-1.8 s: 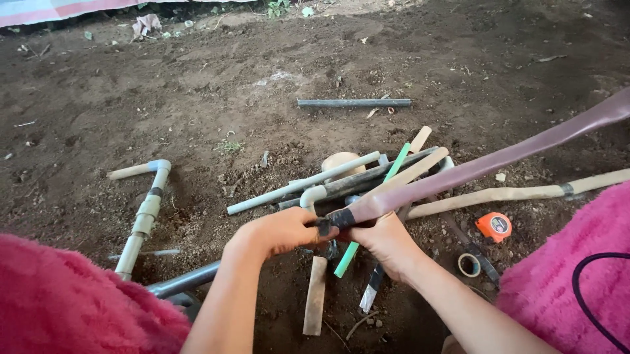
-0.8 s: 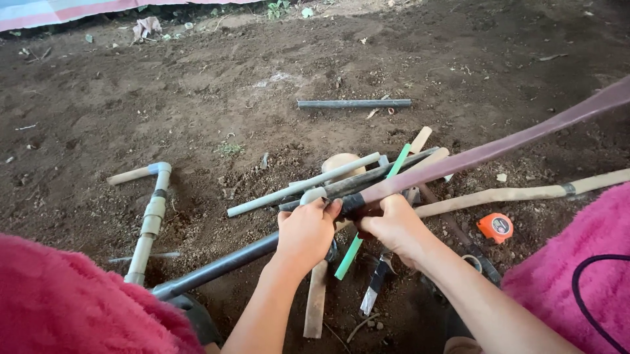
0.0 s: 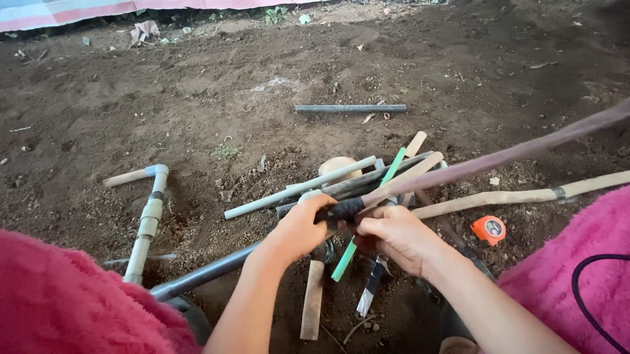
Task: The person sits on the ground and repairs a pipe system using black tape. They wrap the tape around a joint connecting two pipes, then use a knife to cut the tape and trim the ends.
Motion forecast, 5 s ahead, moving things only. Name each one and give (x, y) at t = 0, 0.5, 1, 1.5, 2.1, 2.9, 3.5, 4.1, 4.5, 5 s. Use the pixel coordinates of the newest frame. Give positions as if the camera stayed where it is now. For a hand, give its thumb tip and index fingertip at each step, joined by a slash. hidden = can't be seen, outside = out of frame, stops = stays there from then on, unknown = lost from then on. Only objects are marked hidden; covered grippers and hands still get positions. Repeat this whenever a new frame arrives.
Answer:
black pipe assembly with taped-on pinkish hose: (348, 208) (352, 207) (353, 201) (350, 198) (360, 189) (363, 193) (366, 202) (370, 210) (374, 212) (376, 215)
left hand: (330, 224)/(339, 206) (338, 208)/(339, 208) (330, 201)/(338, 206) (326, 204)/(335, 204) (336, 215)/(343, 196) (346, 197)/(369, 166) (350, 199)/(366, 188) (364, 227)/(371, 204) (362, 212)/(376, 204) (362, 206)/(368, 207)
right hand: (358, 232)/(354, 227) (351, 230)/(351, 223) (354, 226)/(353, 221) (349, 207)/(349, 214) (356, 205)/(360, 214) (372, 179)/(365, 200) (411, 166)/(399, 170) (416, 171)/(407, 180) (425, 168)/(413, 187) (421, 169)/(413, 193)

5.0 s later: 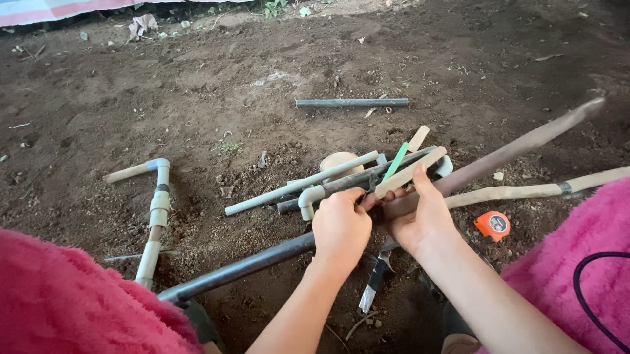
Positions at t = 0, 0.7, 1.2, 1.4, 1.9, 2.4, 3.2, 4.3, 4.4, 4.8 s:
black pipe assembly with taped-on pinkish hose: (376, 211) (353, 232) (374, 221) (373, 219) (376, 224) (354, 204) (366, 202) (343, 188) stops
knife with tape-wrapped handle: (378, 271) (378, 271) (378, 271) (378, 271) (378, 271) (378, 271) (378, 271) (380, 265) (382, 260) (375, 241)
left hand: (362, 203)/(369, 203) (277, 185)/(280, 178) (322, 199)/(329, 194) (367, 246)/(349, 233) (359, 247)/(343, 243) (345, 221)/(339, 213) (358, 225)/(349, 203) (331, 215)/(321, 198) (333, 211)/(319, 207) (327, 202)/(309, 213)
right hand: (423, 164)/(415, 188) (394, 178)/(405, 199) (434, 161)/(412, 184) (437, 160)/(416, 183) (420, 176)/(429, 192) (367, 178)/(380, 184) (375, 212)/(381, 210) (373, 281)/(379, 288) (374, 282)/(380, 290) (365, 250)/(363, 251)

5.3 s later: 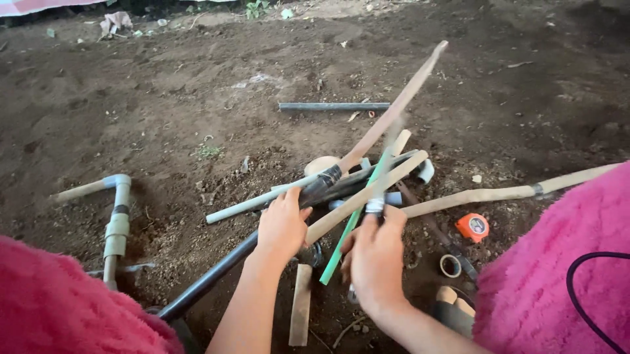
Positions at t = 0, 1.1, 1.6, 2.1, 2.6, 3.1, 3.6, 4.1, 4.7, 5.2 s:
black pipe assembly with taped-on pinkish hose: (328, 178) (333, 181) (335, 187) (326, 197) (324, 195) (343, 208) (340, 201) (323, 191) (325, 196) (313, 187)
knife with tape-wrapped handle: (377, 197) (345, 193) (344, 204) (337, 213) (338, 197) (350, 194) (344, 196) (333, 198) (334, 201) (328, 194)
left hand: (307, 213)/(298, 194) (314, 202)/(305, 201) (316, 209)/(307, 214) (310, 220)/(303, 214) (307, 221)/(300, 218) (320, 233)/(313, 234) (318, 226)/(311, 235) (308, 218)/(305, 226) (308, 217)/(304, 229) (296, 208)/(299, 220)
right hand: (369, 221)/(370, 215) (344, 241)/(348, 241) (346, 249)/(349, 246) (343, 251)/(349, 249) (343, 239)/(349, 239) (347, 236)/(355, 235) (342, 239)/(351, 235) (339, 244)/(346, 238) (338, 246)/(344, 240) (332, 235)/(339, 230)

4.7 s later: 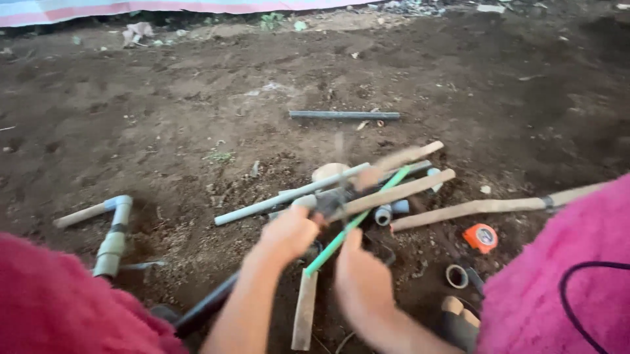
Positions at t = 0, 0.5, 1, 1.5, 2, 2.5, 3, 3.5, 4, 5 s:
black pipe assembly with taped-on pinkish hose: (335, 200) (323, 191) (365, 211) (364, 219) (361, 214) (355, 211) (356, 210) (353, 214) stops
knife with tape-wrapped handle: (344, 205) (338, 197) (408, 192) (405, 199) (398, 197) (390, 194) (389, 196) (388, 197) stops
left hand: (317, 220)/(313, 232) (306, 211)/(308, 223) (353, 224)/(350, 214) (357, 234)/(352, 235) (351, 229)/(346, 226) (348, 225)/(341, 223) (349, 224)/(342, 223) (348, 218)/(328, 212) (354, 232)/(336, 219) (349, 223)/(337, 224)
right hand: (347, 250)/(353, 244) (341, 238)/(348, 234) (394, 174)/(381, 184) (367, 193)/(381, 202) (363, 191)/(373, 200) (357, 192)/(368, 194) (358, 195)/(371, 197) (354, 196)/(368, 200) (359, 203)/(368, 206) (358, 202)/(371, 208)

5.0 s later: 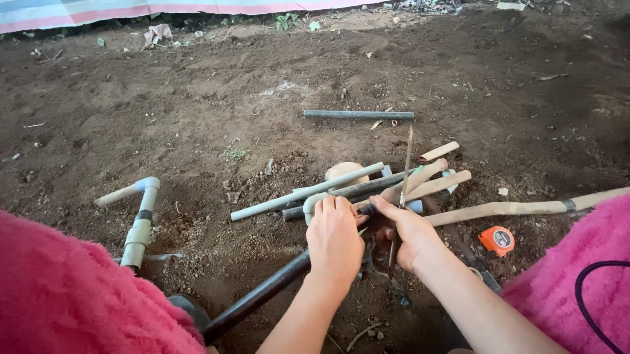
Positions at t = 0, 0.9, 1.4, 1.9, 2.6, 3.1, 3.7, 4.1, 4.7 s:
black pipe assembly with taped-on pinkish hose: (366, 211) (372, 213) (366, 210) (362, 210) (367, 216) (364, 216) (361, 219) (361, 224) (353, 219)
left hand: (362, 220)/(350, 220) (360, 229)/(358, 218) (352, 216)/(349, 196) (345, 207)/(337, 188) (359, 207)/(361, 212) (355, 201)/(356, 213) (355, 201)/(355, 211) (352, 229)/(337, 232) (351, 217)/(338, 245)
right hand: (372, 199)/(385, 205) (375, 204)/(385, 208) (373, 196)/(386, 205) (372, 194)/(374, 199) (375, 194)/(378, 206) (378, 192)/(382, 204) (378, 198)/(384, 209) (375, 200)/(375, 209) (364, 223)/(362, 194)

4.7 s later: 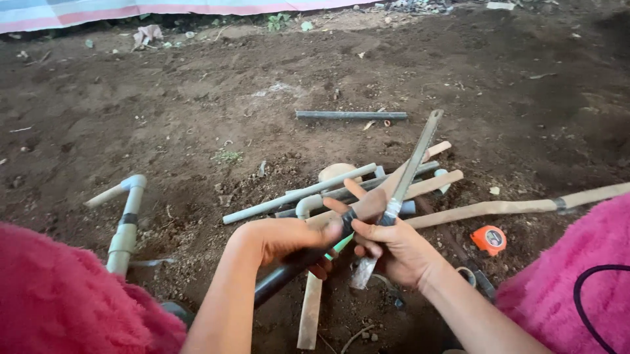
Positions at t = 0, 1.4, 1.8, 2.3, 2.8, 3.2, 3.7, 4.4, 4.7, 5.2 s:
black pipe assembly with taped-on pinkish hose: (343, 224) (331, 215) (323, 212) (337, 229) (340, 232) (360, 234) (372, 234) (376, 221) (372, 220) (370, 225)
knife with tape-wrapped handle: (396, 202) (368, 223) (413, 203) (388, 210) (406, 204) (424, 211) (438, 205) (435, 204) (435, 198) (428, 197)
left hand: (341, 223)/(329, 251) (327, 241)/(315, 243) (326, 236)/(312, 234) (343, 250)/(328, 247) (324, 250)/(319, 252) (343, 246)/(335, 251) (355, 257)/(344, 262) (371, 235)/(362, 229) (362, 219)/(357, 212) (348, 223)/(361, 217)
right hand: (354, 229)/(352, 199) (361, 236)/(350, 240) (374, 216)/(376, 210) (364, 181)/(360, 198) (358, 194)/(373, 204) (396, 202)/(391, 205) (404, 203)/(405, 207) (401, 192)/(415, 206) (400, 185)/(413, 199) (393, 193)/(396, 204)

